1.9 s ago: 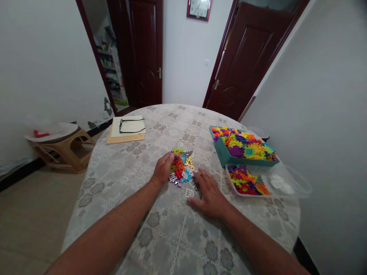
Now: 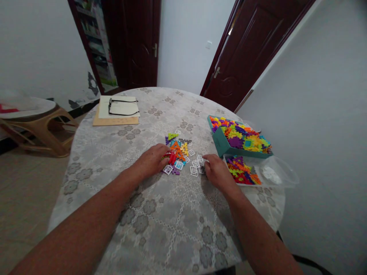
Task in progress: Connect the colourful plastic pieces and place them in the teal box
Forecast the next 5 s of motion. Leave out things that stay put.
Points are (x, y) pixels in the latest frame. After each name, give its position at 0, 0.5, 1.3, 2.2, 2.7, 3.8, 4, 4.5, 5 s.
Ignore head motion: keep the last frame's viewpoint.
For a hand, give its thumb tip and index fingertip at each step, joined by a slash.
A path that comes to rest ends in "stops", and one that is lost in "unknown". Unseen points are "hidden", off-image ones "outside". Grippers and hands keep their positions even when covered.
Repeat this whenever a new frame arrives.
red triangular plastic piece: (173, 158) (173, 158) (174, 156) (189, 161) (207, 161) (170, 153) (167, 153) stops
grey triangular plastic piece: (202, 167) (207, 168) (200, 165) hidden hidden (195, 170) (194, 171) (194, 168) (191, 170)
left hand: (170, 159)/(174, 155) (172, 155)/(172, 155) (174, 160)/(172, 155) (181, 166)/(185, 159) (175, 157)/(173, 154) (164, 159)/(163, 158) (165, 159)/(164, 158) (167, 171)/(167, 160) (167, 170)/(169, 165)
right hand: (207, 163)/(201, 159) (206, 172)/(204, 166) (200, 166)/(196, 160) (193, 169)/(188, 157) (198, 164)/(196, 160) (200, 176)/(198, 174) (200, 176)/(198, 171) (201, 174)/(200, 168) (196, 172)/(193, 166)

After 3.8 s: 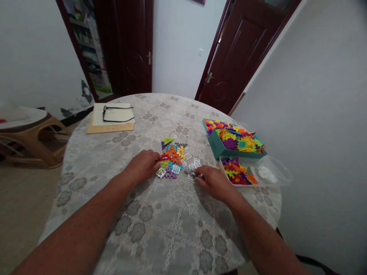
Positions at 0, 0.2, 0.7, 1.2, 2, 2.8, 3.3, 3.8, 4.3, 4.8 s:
orange triangular plastic piece: (174, 157) (174, 157) (174, 157) (174, 157) (174, 157) (176, 161) (175, 168) (174, 176) stops
grey triangular plastic piece: (191, 173) (190, 174) (190, 172) (186, 174) (181, 177) (174, 178) (175, 180) hidden hidden hidden
left hand: (159, 165)/(159, 164) (160, 165)/(159, 164) (163, 176)/(162, 165) (163, 175)/(164, 170) (170, 175)/(172, 177) (166, 179)/(170, 179) (168, 179)/(176, 165) (168, 179)/(170, 178) stops
right hand: (197, 179)/(194, 177) (196, 179)/(194, 175) (197, 177)/(196, 171) (191, 176)/(189, 169) (187, 181)/(183, 176) (177, 166)/(176, 161) (186, 165)/(185, 166) (179, 174)/(178, 171) (183, 172)/(183, 170) (186, 168)/(183, 161)

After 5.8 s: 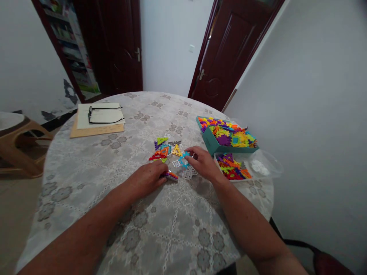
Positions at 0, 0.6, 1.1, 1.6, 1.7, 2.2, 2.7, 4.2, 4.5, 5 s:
light blue square plastic piece: (184, 160) (234, 127) (230, 130) (230, 130) (230, 130) (230, 130) (230, 130) hidden hidden hidden
yellow triangular plastic piece: (177, 150) (177, 150) (177, 150) (178, 150) (177, 152) (171, 171) (173, 173) (171, 169) hidden hidden
orange triangular plastic piece: (173, 175) (172, 172) (170, 173) (169, 174) (169, 175) hidden hidden (169, 171) (166, 171) (209, 152)
purple triangular plastic piece: (171, 178) (171, 175) (169, 176) (169, 177) (169, 178) (170, 176) (171, 178) (168, 175) (166, 175) (208, 158)
left hand: (165, 179)/(166, 177) (165, 177)/(163, 177) (164, 178)/(163, 177) (163, 180)/(165, 174) (163, 180)/(165, 172) (164, 179)/(165, 175) (165, 180)/(168, 175) (165, 180)/(171, 162) (165, 178)/(172, 161) (163, 166)/(164, 161)
right hand: (188, 156)/(186, 152) (241, 125)/(241, 123) (189, 152)/(187, 148) (181, 156)/(179, 153) (182, 157)/(179, 156) (176, 169)/(172, 171) (165, 156)/(162, 152) (174, 172)/(168, 169) (168, 180)/(165, 170) (206, 161)/(208, 147)

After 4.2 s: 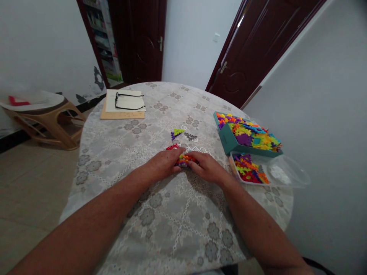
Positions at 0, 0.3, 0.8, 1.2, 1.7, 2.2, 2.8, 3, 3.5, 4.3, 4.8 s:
teal square plastic piece: (181, 139) (181, 139) (181, 139) (181, 139) (181, 139) (181, 139) (192, 156) (187, 159) (180, 158) (173, 155) (174, 155)
orange triangular plastic piece: (185, 161) (181, 161) (227, 148) (268, 164) hidden hidden hidden hidden hidden hidden hidden
purple triangular plastic piece: (182, 164) (181, 165) (226, 154) hidden hidden hidden hidden hidden hidden hidden hidden
left hand: (179, 169)/(186, 153) (180, 167)/(188, 152) (180, 155)/(180, 150) (176, 155)/(176, 150) (174, 154)/(174, 149) (171, 164)/(173, 152) (172, 161)/(172, 156) (170, 159)/(173, 155) (173, 162)/(177, 160) (167, 158)/(172, 150) (168, 157)/(171, 154)
right hand: (190, 162)/(184, 159) (183, 169)/(180, 159) (224, 156)/(227, 143) (265, 165)/(272, 160) (270, 170)/(265, 165) (234, 169)/(228, 165) (192, 158)/(190, 152) (190, 160)/(185, 156) (183, 162)/(178, 155) (179, 153)/(175, 148) (179, 158)/(177, 157)

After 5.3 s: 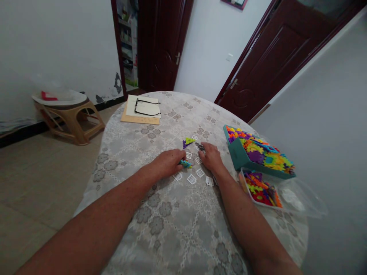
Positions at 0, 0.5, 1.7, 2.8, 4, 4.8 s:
teal square plastic piece: (185, 163) (184, 163) (185, 160) (180, 151) (181, 159) (181, 158)
lime green triangular plastic piece: (187, 165) (185, 162) hidden (272, 178) hidden hidden
grey triangular plastic piece: (200, 146) (188, 155) hidden hidden hidden hidden
lime green triangular plastic piece: (190, 141) (190, 141) hidden hidden (189, 139) (181, 140)
left hand: (180, 166)/(184, 162) (179, 167)/(185, 155) (181, 160)/(181, 163) (181, 154)/(176, 157) (177, 160)/(177, 162) (177, 161)/(177, 163)
right hand: (201, 151)/(201, 144) (195, 155)/(192, 156) (189, 168)/(182, 156) (278, 183)/(279, 176) (193, 142)/(190, 136) (187, 143)/(185, 138)

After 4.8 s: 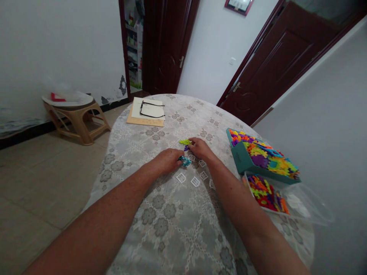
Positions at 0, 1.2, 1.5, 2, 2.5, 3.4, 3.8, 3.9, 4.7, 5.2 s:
teal square plastic piece: (185, 160) (183, 158) (185, 158) (187, 159) (192, 158) (192, 161) (194, 164) (196, 167) (275, 155) (297, 158)
lime green triangular plastic piece: (185, 142) (187, 149) (191, 151) (224, 166) (228, 167) hidden hidden hidden hidden hidden
purple triangular plastic piece: (187, 148) (187, 147) (193, 149) (220, 163) (223, 162) hidden hidden hidden hidden hidden
left hand: (181, 163)/(181, 164) (185, 161)/(180, 162) (185, 161)/(180, 162) (187, 160)/(182, 163) (192, 161)/(188, 160) (191, 162)/(186, 163) (192, 165)/(194, 158) (195, 168)/(197, 161) (182, 177)/(183, 167) (178, 176)/(178, 172)
right hand: (190, 146)/(188, 140) (190, 151)/(190, 147) (195, 154)/(192, 150) (226, 171)/(223, 167) (228, 172)/(225, 165) (276, 181)/(278, 177) (238, 174)/(235, 169) (223, 178)/(220, 169) (280, 159)/(277, 157) (303, 161)/(302, 160)

